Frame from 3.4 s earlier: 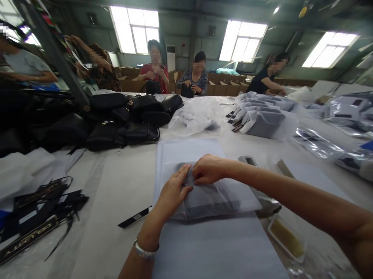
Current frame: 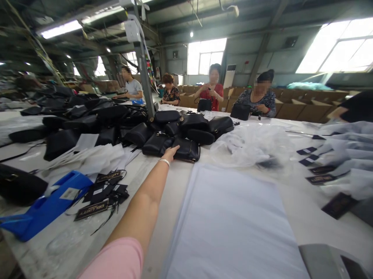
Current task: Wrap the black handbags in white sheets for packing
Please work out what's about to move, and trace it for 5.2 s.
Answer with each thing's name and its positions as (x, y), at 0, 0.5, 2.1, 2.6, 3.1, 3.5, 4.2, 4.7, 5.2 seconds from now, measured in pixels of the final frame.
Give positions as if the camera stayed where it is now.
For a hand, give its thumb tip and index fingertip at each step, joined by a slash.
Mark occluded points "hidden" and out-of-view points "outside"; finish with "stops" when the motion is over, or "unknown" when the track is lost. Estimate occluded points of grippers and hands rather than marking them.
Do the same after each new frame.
black handbag with gold zippers: (186, 150) (186, 170) hidden hidden outside outside outside outside outside
black hang tag with cord: hidden hidden hidden (103, 198) (89, 247) hidden hidden hidden hidden
left hand: (179, 146)/(178, 147) (162, 173)/(165, 170) outside (108, 194)/(111, 192) (73, 225)/(89, 214) unknown

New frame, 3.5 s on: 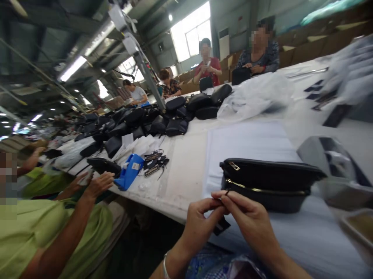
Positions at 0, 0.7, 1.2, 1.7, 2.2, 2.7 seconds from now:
black hang tag with cord: (221, 225) (272, 257) (281, 243) (289, 230) (284, 237) hidden
left hand: (225, 208)/(228, 209) (237, 206)/(233, 195) (218, 182)/(216, 175) (233, 182)/(230, 173) (231, 184)/(225, 180) (236, 199)/(237, 194)
right hand: (223, 199)/(216, 196) (242, 212)/(238, 207) (238, 192)/(235, 191) (252, 170)/(251, 168) (253, 177)/(250, 174) (246, 202)/(241, 197)

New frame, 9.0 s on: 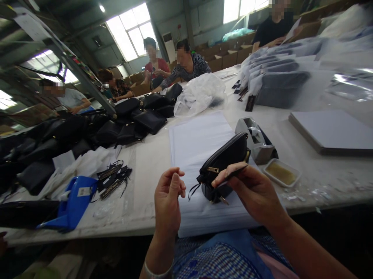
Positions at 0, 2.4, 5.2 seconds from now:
black hang tag with cord: (231, 172) (190, 188) (162, 167)
left hand: (179, 178)/(180, 172) (193, 191)/(180, 172) (127, 148)/(120, 138)
right hand: (229, 179)/(226, 177) (204, 199)/(203, 167) unknown

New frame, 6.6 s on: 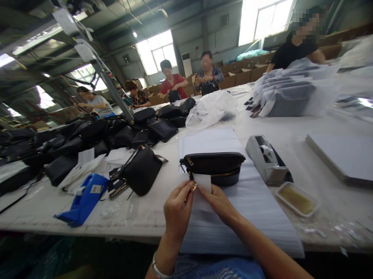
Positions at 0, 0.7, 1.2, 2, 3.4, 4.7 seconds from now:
small white wrapping paper: (202, 191) (196, 191) (197, 195) (190, 194) (192, 198) (192, 195)
left hand: (190, 191)/(194, 181) (180, 184)/(180, 177) (192, 188)/(195, 188) (188, 191)/(193, 190) (190, 197)/(190, 182) (194, 191)/(197, 192)
right hand: (199, 185)/(194, 185) (195, 182)/(192, 180) (205, 181)/(199, 184) (195, 187)/(196, 186) (194, 187)/(198, 197) (276, 155)/(274, 158)

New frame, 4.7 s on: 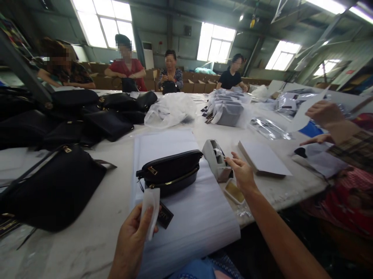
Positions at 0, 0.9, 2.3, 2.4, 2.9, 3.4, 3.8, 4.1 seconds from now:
right hand: (227, 157)/(224, 159) (234, 174)/(232, 177) (152, 198)/(159, 206) (155, 198)/(159, 206) (161, 201)/(154, 199) (161, 201)/(153, 201) (162, 200)/(154, 206) (147, 198)/(147, 202)

